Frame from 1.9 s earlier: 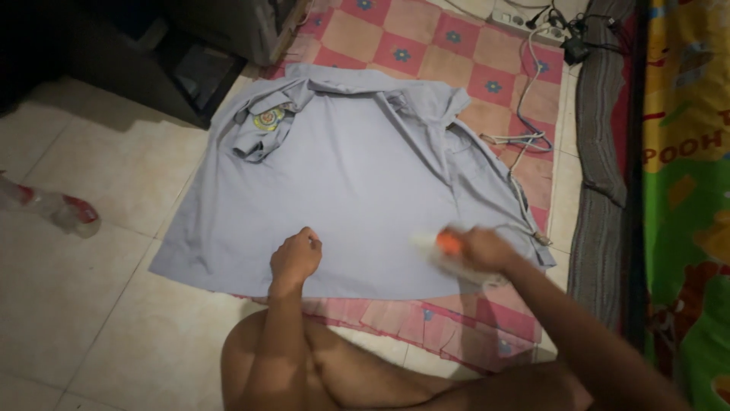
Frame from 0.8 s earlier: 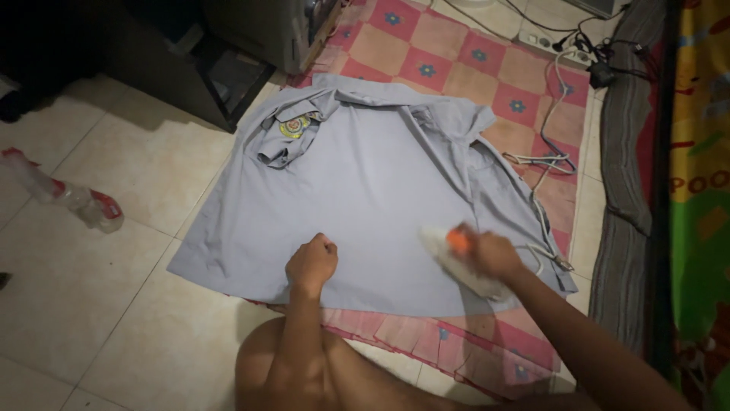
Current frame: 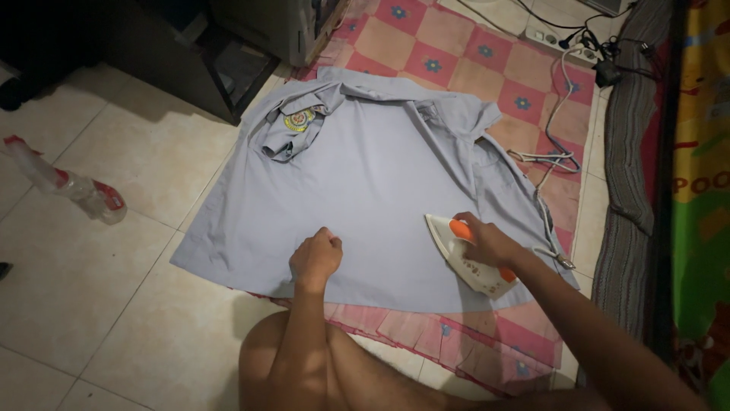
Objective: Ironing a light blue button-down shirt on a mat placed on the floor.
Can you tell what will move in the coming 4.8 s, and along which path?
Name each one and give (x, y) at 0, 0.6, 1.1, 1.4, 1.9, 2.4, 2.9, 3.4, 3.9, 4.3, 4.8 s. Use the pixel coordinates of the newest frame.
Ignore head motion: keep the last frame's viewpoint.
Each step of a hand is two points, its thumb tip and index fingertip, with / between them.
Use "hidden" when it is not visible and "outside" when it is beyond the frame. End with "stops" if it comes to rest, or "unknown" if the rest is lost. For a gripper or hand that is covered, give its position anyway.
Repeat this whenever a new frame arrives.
white and orange iron: (470, 253) (467, 241) (455, 246) (457, 222) (451, 235) (448, 292) (448, 283) (447, 270) (451, 228) (450, 205) (434, 199)
left hand: (334, 239)/(330, 242) (337, 238)/(331, 241) (336, 237)/(330, 239) (336, 236)/(329, 239) (337, 237)/(329, 238) (334, 240)/(326, 240) (335, 247)/(327, 237) (338, 242)/(327, 237) (338, 242)/(327, 238) (339, 242)/(328, 240) (337, 226)/(329, 227)
right hand: (463, 253)/(461, 217) (452, 228)/(460, 212) (440, 245)/(439, 225) (445, 206)/(456, 190) (434, 222)/(445, 207) (436, 302)/(433, 276) (433, 286)/(432, 262) (446, 263)/(448, 242) (451, 213)/(462, 197) (446, 187)/(463, 177) (424, 182)/(439, 170)

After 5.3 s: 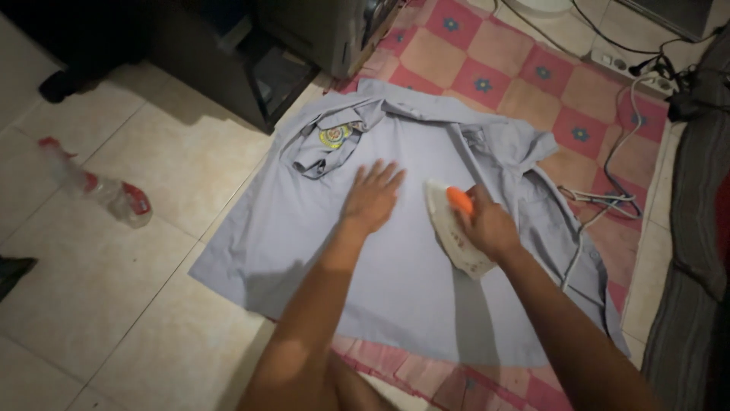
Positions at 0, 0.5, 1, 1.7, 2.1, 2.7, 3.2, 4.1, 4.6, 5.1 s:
white and orange iron: (459, 226) (464, 206) (454, 196) (436, 191) (429, 209) (417, 268) (437, 194) (426, 213) (407, 277) (401, 307)
left hand: (393, 197)/(400, 172) (366, 191)/(374, 167) (321, 211)/(329, 189) (322, 206)/(322, 193) (327, 228)/(330, 221) (320, 333)/(339, 299) (315, 327)/(326, 310) (315, 338)/(324, 316) (313, 332)/(316, 323) (312, 326)/(310, 318)
right hand: (459, 208)/(476, 195) (456, 200)/(466, 184) (447, 171)/(465, 158) (425, 185)/(436, 167) (419, 195)/(433, 184) (411, 268)/(414, 247) (425, 182)/(439, 168) (414, 203)/(424, 187) (396, 274)/(404, 254) (391, 308)/(398, 284)

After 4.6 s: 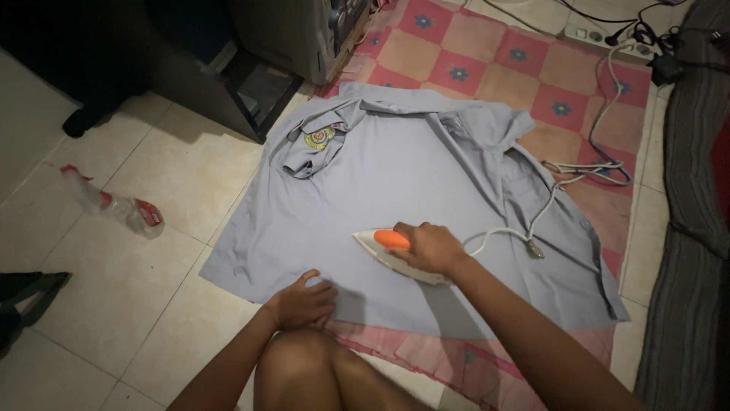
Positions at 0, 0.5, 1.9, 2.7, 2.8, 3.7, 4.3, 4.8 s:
white and orange iron: (401, 253) (397, 280) (489, 282) (443, 258) (432, 261) (430, 153) (394, 226) (449, 223)
left hand: (324, 317)/(326, 309) (324, 313)/(321, 305) (314, 309)/(337, 283) (320, 305)/(340, 280) (320, 304)/(340, 280) (322, 306)/(340, 281) (320, 301)/(327, 274) (318, 300)/(325, 273)
right hand: (390, 251)/(398, 234) (386, 281)/(393, 261) (479, 276)/(494, 264) (437, 245)/(447, 233) (427, 258)/(431, 239) (421, 130)/(439, 126) (382, 219)/(392, 205) (439, 209)/(457, 198)

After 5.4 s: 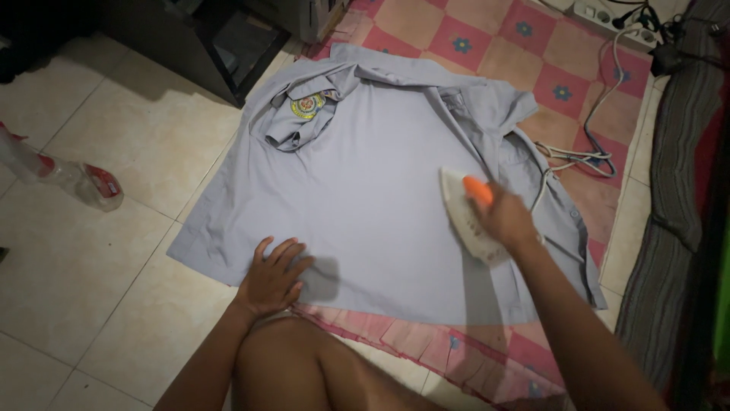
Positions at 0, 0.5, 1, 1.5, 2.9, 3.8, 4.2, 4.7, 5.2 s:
white and orange iron: (476, 212) (436, 284) (408, 259) (378, 273) (419, 113) (498, 218) outside (722, 206) outside
left hand: (300, 282)/(309, 258) (300, 278)/(305, 256) (300, 278)/(298, 263) (300, 275)/(298, 254) (303, 287)/(299, 273) (295, 288)/(293, 276) (293, 273)/(293, 262) (381, 232)/(383, 203) (384, 232)/(381, 201)
right hand: (470, 200)/(487, 188) (433, 284)/(435, 261) (406, 250)/(417, 235) (382, 271)/(385, 247) (412, 103)/(432, 88) (492, 218)/(488, 211) (706, 204)/(717, 203) (684, 218)/(695, 221) (670, 204)/(682, 208)

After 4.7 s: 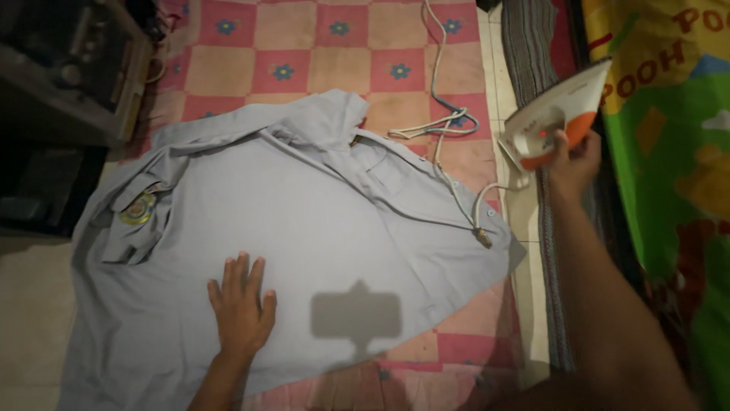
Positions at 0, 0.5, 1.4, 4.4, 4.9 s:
white and orange iron: (554, 119) (552, 106) (571, 126) stops
light blue button-down shirt: (279, 253) (279, 253) (279, 253) (359, 183) outside
left hand: (270, 292)/(259, 263) (275, 290)/(259, 260) (452, 327)/(455, 301) (40, 69)/(22, 40) outside
right hand: (559, 132)/(572, 130) (539, 126)/(552, 124) (534, 197)/(531, 185) outside outside/(664, 21)

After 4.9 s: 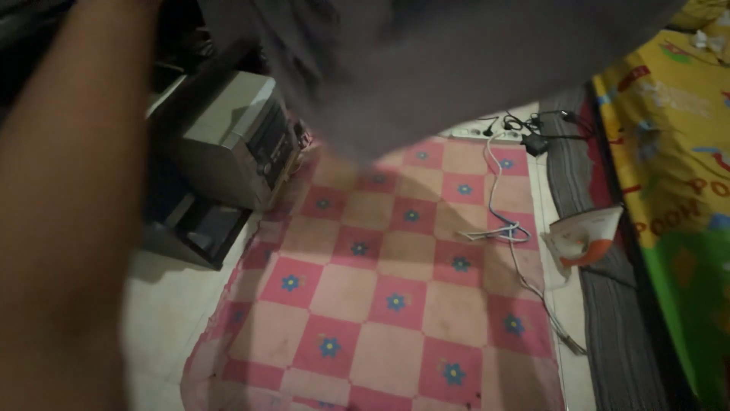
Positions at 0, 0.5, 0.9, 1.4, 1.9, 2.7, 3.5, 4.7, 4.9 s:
white and orange iron: (583, 237) (583, 237) (583, 237) (583, 237) (583, 237) (583, 237) hidden (488, 326) (489, 318)
light blue button-down shirt: (422, 63) (401, 214) (380, 246) (383, 255) (384, 245) stops
left hand: (229, 38)/(238, 21) (258, 249)/(274, 232) (272, 329)/(287, 307) (354, 298)/(353, 290) (483, 268)/(482, 270) (519, 312)/(516, 290) (533, 333)/(529, 305) (396, 381)/(400, 377) (398, 356)/(400, 349)
right hand: (651, 155)/(638, 175) (546, 291)/(525, 268) (516, 373)/(490, 343) (505, 392)/(488, 363) (488, 399)/(486, 361) (552, 300)/(568, 292) (668, 195)/(671, 198) (480, 335)/(488, 317) (480, 323)/(491, 309)

